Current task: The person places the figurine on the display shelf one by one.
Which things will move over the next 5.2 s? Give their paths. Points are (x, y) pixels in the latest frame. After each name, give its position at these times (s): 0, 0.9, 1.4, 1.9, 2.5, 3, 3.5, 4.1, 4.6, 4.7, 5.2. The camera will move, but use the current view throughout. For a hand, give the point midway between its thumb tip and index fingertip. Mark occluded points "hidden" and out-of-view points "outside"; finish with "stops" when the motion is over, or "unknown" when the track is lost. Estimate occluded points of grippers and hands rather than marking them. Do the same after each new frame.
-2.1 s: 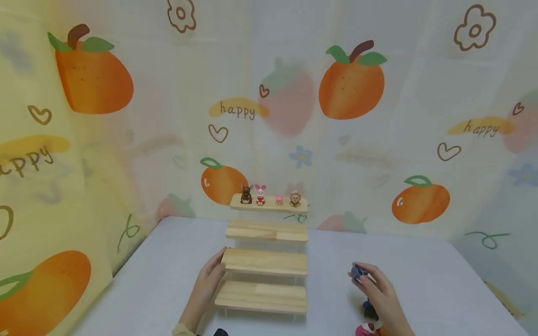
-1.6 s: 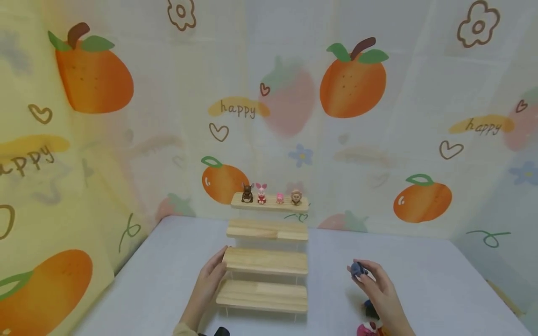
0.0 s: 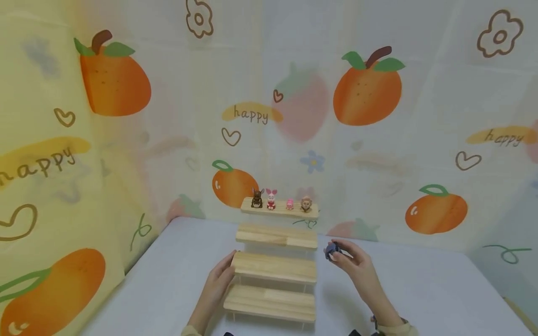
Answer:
blue shark figurine: (331, 250) (316, 240) (311, 237) (304, 234) (298, 235) (295, 235) (288, 233) (279, 231) (264, 230) (262, 230) (252, 227)
right hand: (326, 246) (311, 235) (307, 233) (301, 230) (295, 229) (291, 230) (284, 229) (275, 226) (261, 225) (258, 224) (249, 221)

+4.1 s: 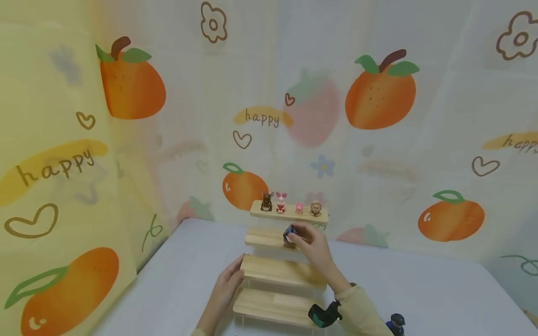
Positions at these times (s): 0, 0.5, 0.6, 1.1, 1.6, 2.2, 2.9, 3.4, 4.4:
blue shark figurine: (289, 234) (274, 233) (272, 233) (263, 230) stops
right hand: (285, 229) (271, 227) (268, 227) (260, 224) (255, 225) (254, 225) (253, 228) (255, 229) (259, 233)

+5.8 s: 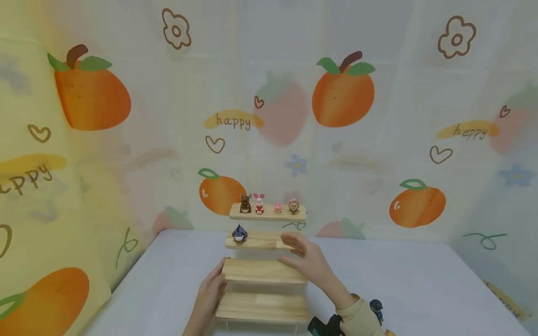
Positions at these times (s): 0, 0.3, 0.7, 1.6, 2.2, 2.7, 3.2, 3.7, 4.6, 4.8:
right hand: (274, 244) (280, 245) (301, 249) (330, 261) (339, 265) (344, 276) (350, 282) (356, 294) (365, 299) (366, 302)

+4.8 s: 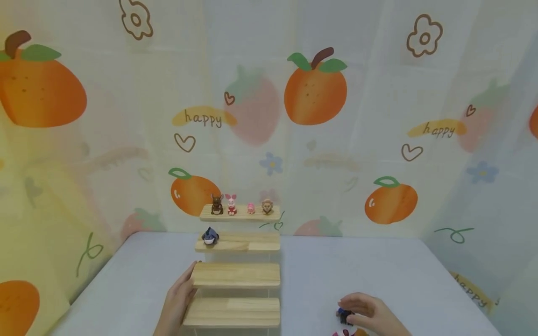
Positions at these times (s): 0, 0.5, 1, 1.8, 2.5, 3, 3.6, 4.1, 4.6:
pink and white figurine: (341, 334) hidden hidden (340, 332) (339, 331) (337, 327) (336, 325) stops
right hand: (339, 305) (338, 313) (334, 323) (331, 331) (331, 332) (330, 329) (329, 325) (329, 321) (328, 319)

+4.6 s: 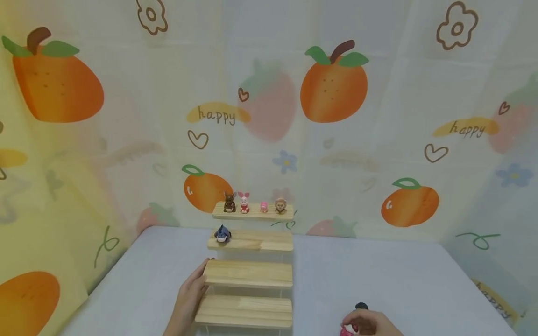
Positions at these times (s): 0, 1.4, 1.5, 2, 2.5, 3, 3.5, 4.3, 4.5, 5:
pink and white figurine: (348, 329) (350, 326) (349, 325) (347, 324) (349, 320) (349, 311) (344, 300) (341, 268) (336, 259) (336, 253)
right hand: (341, 325) (343, 319) (343, 318) (341, 316) (343, 315) (345, 305) (339, 294) (338, 265) (334, 254) (336, 247)

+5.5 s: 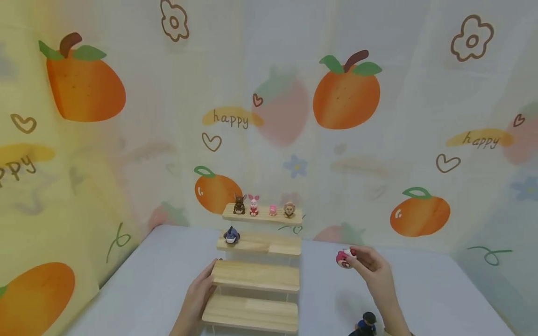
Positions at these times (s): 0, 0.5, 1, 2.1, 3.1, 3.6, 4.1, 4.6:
pink and white figurine: (345, 259) (334, 260) (324, 267) (297, 258) (298, 250) (289, 248) (276, 249) (265, 243)
right hand: (346, 253) (336, 257) (322, 260) (297, 257) (297, 247) (288, 244) (274, 245) (262, 236)

